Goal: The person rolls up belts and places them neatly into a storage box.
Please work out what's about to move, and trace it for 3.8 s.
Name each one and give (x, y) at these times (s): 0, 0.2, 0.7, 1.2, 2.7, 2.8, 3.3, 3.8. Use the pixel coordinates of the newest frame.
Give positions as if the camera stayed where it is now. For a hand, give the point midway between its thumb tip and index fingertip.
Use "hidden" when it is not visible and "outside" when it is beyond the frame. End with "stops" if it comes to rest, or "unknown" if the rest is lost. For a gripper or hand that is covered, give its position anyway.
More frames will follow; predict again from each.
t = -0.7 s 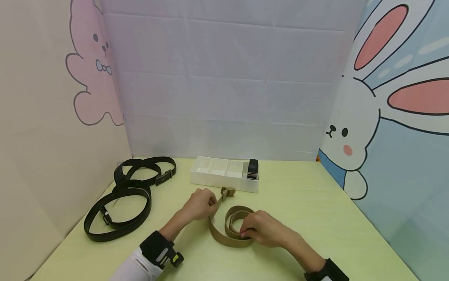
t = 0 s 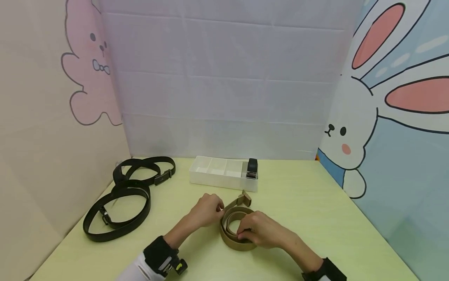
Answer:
left hand: (223, 213) (215, 226) (213, 213) (217, 214) (210, 236) (209, 232) (212, 214) (232, 214)

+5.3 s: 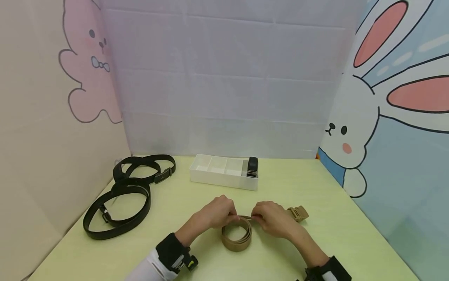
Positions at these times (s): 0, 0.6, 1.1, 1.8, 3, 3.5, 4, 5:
tan canvas belt: (236, 233) (237, 231) (235, 223) (236, 223) (234, 226) (235, 224) (241, 219) (245, 218)
left hand: (237, 222) (233, 220) (226, 213) (225, 213) (226, 214) (227, 214) (245, 221) (245, 227)
right hand: (251, 219) (261, 211) (263, 222) (248, 232) (242, 236) (242, 236) (248, 227) (250, 218)

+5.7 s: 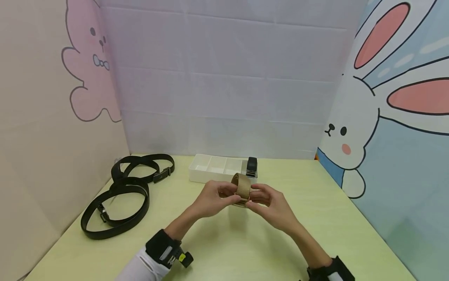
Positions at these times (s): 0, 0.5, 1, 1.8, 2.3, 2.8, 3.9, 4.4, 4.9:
tan canvas belt: (241, 190) (240, 183) (237, 173) (234, 156) (231, 162) stops
black leather belt: (115, 211) (115, 211) (115, 211) (115, 211) (115, 211) (115, 211) (119, 211) (123, 211) (153, 212)
left hand: (240, 196) (238, 187) (233, 169) (231, 160) (228, 162) (229, 165) (125, 185) (126, 196) (138, 191)
right hand: (247, 195) (242, 188) (239, 173) (234, 162) (233, 163) (233, 170) (148, 216) (146, 221) (178, 221)

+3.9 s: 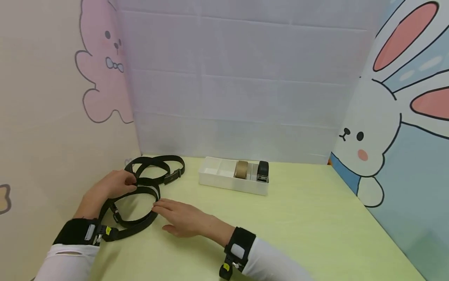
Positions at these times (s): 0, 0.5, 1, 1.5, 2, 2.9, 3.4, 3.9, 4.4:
black leather belt: (130, 212) (135, 212) (164, 214) (199, 221) (245, 223) (250, 223) (250, 222) (246, 219) (244, 222)
left hand: (136, 186) (138, 197) (149, 192) (183, 207) (217, 219) (221, 208) (222, 212) (218, 208) (216, 206)
right hand: (159, 218) (156, 223) (188, 224) (225, 230) (263, 220) (270, 215) (267, 228) (262, 231) (266, 236)

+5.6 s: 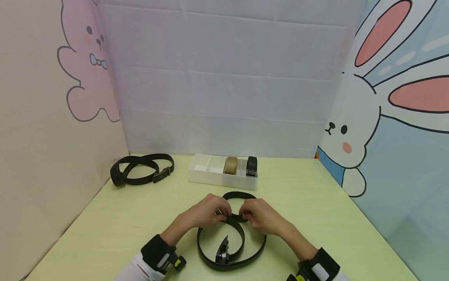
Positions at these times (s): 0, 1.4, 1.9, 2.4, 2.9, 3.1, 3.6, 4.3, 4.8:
black leather belt: (232, 233) (225, 225) (225, 219) (224, 216) (222, 216) (223, 215) (221, 211) (223, 216) (222, 218)
left hand: (228, 218) (207, 199) (243, 258) (228, 247) (207, 235) (221, 242) (235, 244) (218, 242) (203, 208)
right hand: (241, 217) (246, 225) (247, 225) (247, 226) (242, 231) (241, 232) (241, 233) (241, 243) (241, 243)

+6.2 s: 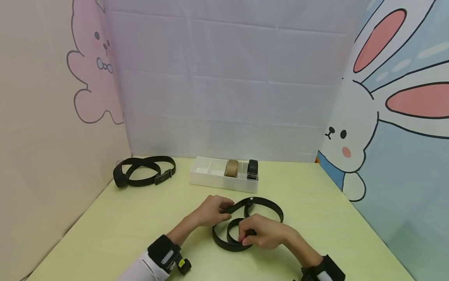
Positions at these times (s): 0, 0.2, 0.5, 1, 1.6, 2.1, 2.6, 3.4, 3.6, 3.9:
black leather belt: (243, 222) (244, 224) (246, 222) (247, 219) (247, 217) (249, 212) (249, 212) (240, 212) (239, 214) (237, 218)
left hand: (230, 210) (223, 217) (217, 223) (218, 226) (219, 220) (235, 231) (233, 236) (222, 227) (221, 225) (221, 223)
right hand: (241, 244) (241, 244) (241, 244) (240, 239) (238, 237) (238, 233) (238, 233) (262, 236) (261, 239) (256, 248)

